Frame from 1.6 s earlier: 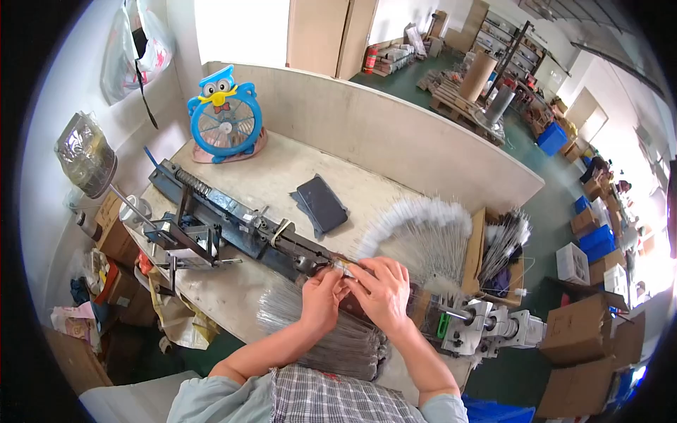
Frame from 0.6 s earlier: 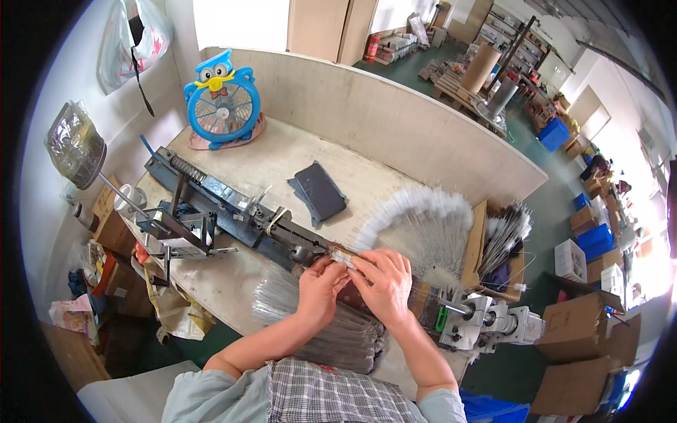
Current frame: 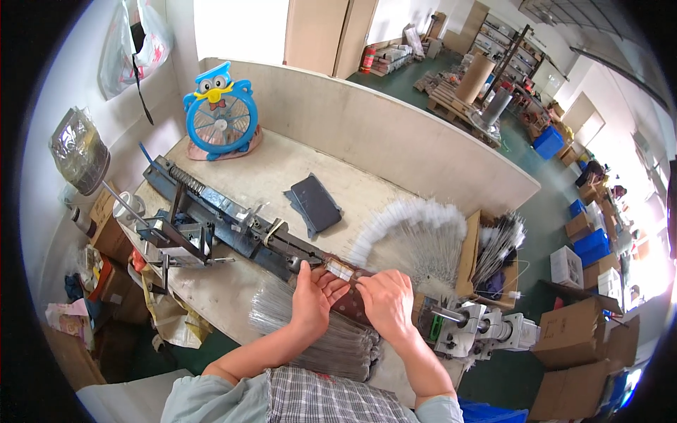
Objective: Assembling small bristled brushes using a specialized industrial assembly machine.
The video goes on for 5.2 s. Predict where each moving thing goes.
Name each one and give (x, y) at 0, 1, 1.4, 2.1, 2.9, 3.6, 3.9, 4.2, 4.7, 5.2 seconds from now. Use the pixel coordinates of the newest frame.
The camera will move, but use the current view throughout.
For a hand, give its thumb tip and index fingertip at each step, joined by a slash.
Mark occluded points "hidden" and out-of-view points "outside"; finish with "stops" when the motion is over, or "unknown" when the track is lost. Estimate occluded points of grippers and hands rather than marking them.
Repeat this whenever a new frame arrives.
small yellow brass comb tool: (341, 265) (338, 277) (338, 277) (338, 277) (338, 277) (338, 277) (338, 277) (338, 277) (333, 280) (335, 294)
white-wrapped lever handle: hidden (320, 293) (320, 293) (278, 268) (268, 265) (276, 267) (320, 292) (319, 292) (311, 284) (311, 284)
wire brush with white bristles: (354, 277) (376, 284) (376, 284) (376, 284) hidden hidden hidden hidden hidden hidden
wire brush with white bristles: hidden hidden hidden (381, 324) (382, 285) (378, 284) stops
black dispenser crank handle: (162, 286) (145, 261) (163, 284) stops
left hand: (305, 261)/(332, 270) (136, 264)/(146, 268) (247, 282)/(254, 281) (266, 256)/(294, 283) (383, 259)/(386, 254) (266, 253)/(292, 274) (325, 291)/(304, 296) (320, 282)/(322, 278) (290, 274)/(285, 269) (216, 263)/(221, 266)
right hand: (362, 288)/(363, 281) (360, 334)/(361, 333) (378, 333)/(377, 329) (442, 324)/(437, 312) (412, 298)/(416, 295) (323, 266)/(330, 264) (329, 265)/(334, 264) (348, 301)/(345, 292) (329, 286)/(336, 274) (346, 297)/(341, 288)

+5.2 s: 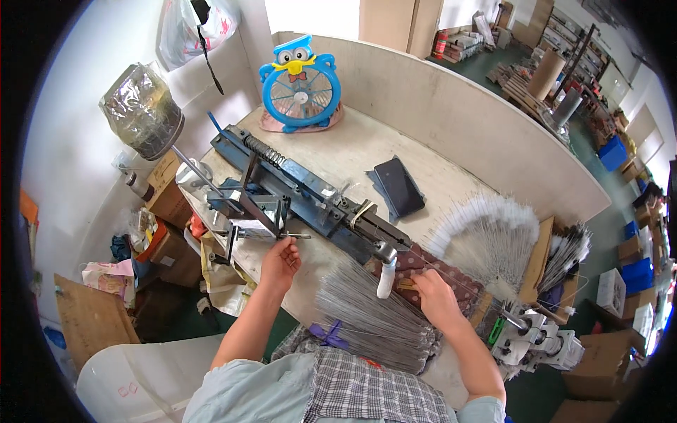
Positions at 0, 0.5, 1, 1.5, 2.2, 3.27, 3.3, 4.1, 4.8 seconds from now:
small yellow brass comb tool: (408, 284) (449, 273) (451, 280) (429, 267) (431, 257) (422, 256) (423, 255) (421, 260) (417, 268)
wire brush with white bristles: (444, 274) (444, 274) (444, 274) (417, 262) (408, 255) (420, 263) (420, 262) (429, 273) (452, 280)
left hand: (286, 238)/(291, 242) (420, 277)/(425, 281) (415, 265)/(419, 268) (415, 261)/(418, 270) (406, 258)/(414, 259) (409, 260)/(414, 262) (407, 259)/(413, 262) (386, 252)/(413, 263) (244, 243)/(255, 247)
right hand: (418, 288)/(414, 279) (455, 280)/(456, 272) (457, 288)/(458, 278) (433, 264)/(430, 262) (420, 272)/(425, 256) (426, 271)/(430, 257) (425, 270)/(431, 255) (437, 285)/(440, 278) (413, 344)/(416, 338)

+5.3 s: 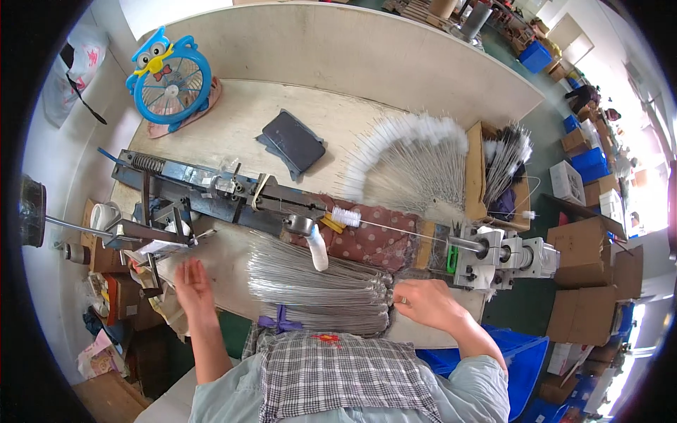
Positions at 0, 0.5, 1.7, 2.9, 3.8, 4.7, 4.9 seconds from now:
white-wrapped lever handle: (317, 249) (338, 254) hidden (289, 245) (289, 245) (319, 245) (316, 245)
wire brush with white bristles: hidden hidden (406, 204) (414, 173) (367, 225) (344, 216) (339, 213)
left hand: (173, 267)/(181, 261) (344, 235)/(340, 235) (386, 208)/(388, 206) (370, 261)/(372, 248) (400, 220)/(416, 229) (323, 241)/(306, 254) (319, 234)/(320, 237)
right hand: (399, 306)/(402, 301) (394, 289)/(398, 284) (437, 227)/(437, 223) (435, 233)/(435, 229) (430, 239)/(429, 235) (325, 212)/(324, 207) (353, 217)/(351, 208)

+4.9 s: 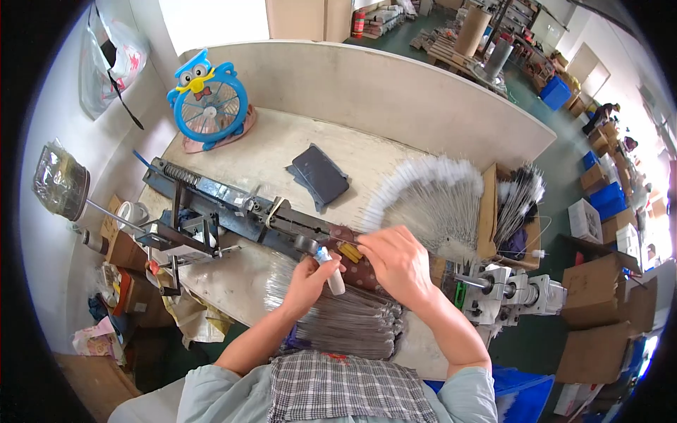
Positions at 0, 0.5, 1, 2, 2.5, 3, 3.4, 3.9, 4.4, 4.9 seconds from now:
small yellow brass comb tool: (350, 252) (355, 266) (360, 281) (375, 247) (359, 248) (359, 248) (351, 240) stops
wire brush with white bristles: (354, 243) (361, 249) (368, 255) (368, 255) (350, 244) stops
left hand: (335, 262)/(335, 265) (306, 260)/(301, 256) (223, 256)/(229, 259) (343, 249)/(349, 252) (343, 247)/(356, 256) (330, 243)/(349, 245) (348, 250)/(348, 248) (337, 249)/(343, 248) (342, 249)/(344, 244) (343, 249)/(344, 244)
right hand: (368, 249)/(367, 240) (351, 269)/(350, 258) (371, 282)/(365, 273) (388, 254)/(387, 243) (361, 245)/(362, 240) (353, 251)/(357, 233) (365, 258)/(363, 244) (357, 256)/(354, 240) (358, 257)/(360, 244) (360, 257)/(359, 243)

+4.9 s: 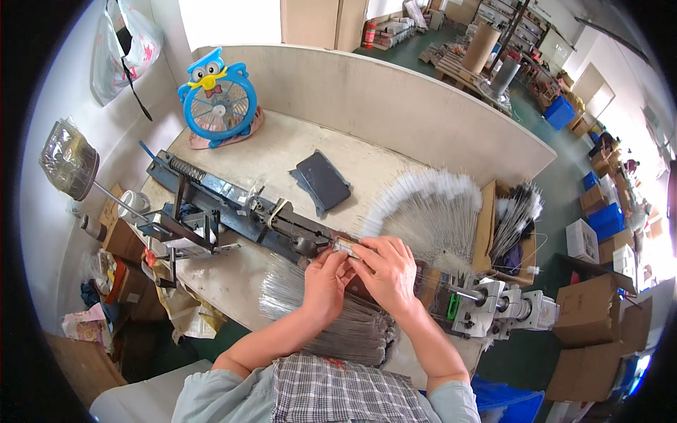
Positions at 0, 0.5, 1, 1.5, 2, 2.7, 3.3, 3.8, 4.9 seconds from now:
small yellow brass comb tool: (347, 242) (351, 244) (347, 253) (340, 261) stops
white-wrapped lever handle: (325, 276) (325, 276) (325, 276) (325, 276) (325, 276) (326, 273) (281, 252) (281, 252) (328, 275)
wire brush with white bristles: (348, 250) (354, 249) (366, 260) (386, 264) (386, 264) (386, 264) (386, 264) hidden hidden
folded metal wire stem: hidden hidden hidden hidden hidden hidden (478, 241) (380, 270) (351, 249)
left hand: (341, 254)/(342, 249) (349, 255)/(347, 250) (316, 246)/(343, 247) (203, 266)/(212, 266) (169, 271)/(179, 270) (324, 249)/(341, 264) (371, 323)/(373, 323) (393, 240)/(396, 230) (331, 270)/(322, 274)
right hand: (357, 262)/(357, 248) (369, 264)/(374, 252) (377, 271)/(378, 263) (371, 317)/(371, 310) (389, 317)/(387, 317) (406, 316)/(402, 307) (507, 274)/(504, 260) (432, 281)/(432, 277) (364, 246)/(364, 240)

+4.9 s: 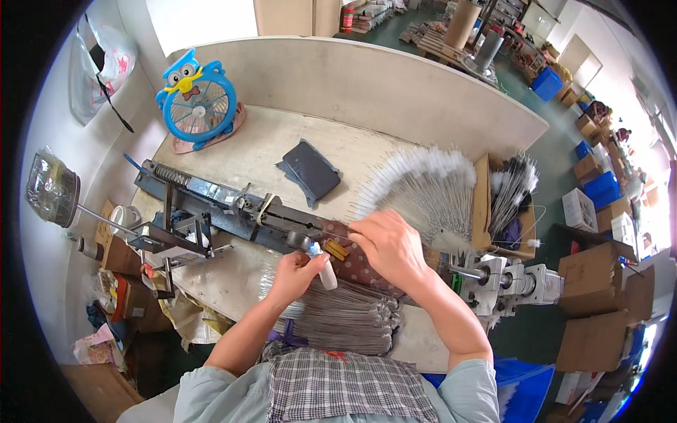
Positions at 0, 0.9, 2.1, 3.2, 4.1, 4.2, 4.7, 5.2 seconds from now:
small yellow brass comb tool: (336, 250) (336, 262) (383, 277) (394, 269) (382, 292) (376, 278) (349, 239) (335, 242)
folded metal wire stem: (345, 238) (377, 248) stops
small white bristle tuft: hidden hidden (363, 244) (353, 239) (366, 240) (342, 236) (336, 237) (332, 237)
left hand: (327, 261)/(318, 266) (212, 256)/(219, 259) (361, 249)/(364, 252) (350, 248)/(354, 248) (366, 247)/(368, 250) (343, 246)/(348, 246) (332, 242)/(336, 248) (310, 236)/(334, 234)
right hand: (357, 234)/(356, 228) (343, 268)/(341, 257) (398, 284)/(396, 270) (405, 272)/(406, 262) (397, 292)/(398, 283) (390, 278)/(391, 269) (351, 237)/(351, 232) (331, 252)/(341, 227)

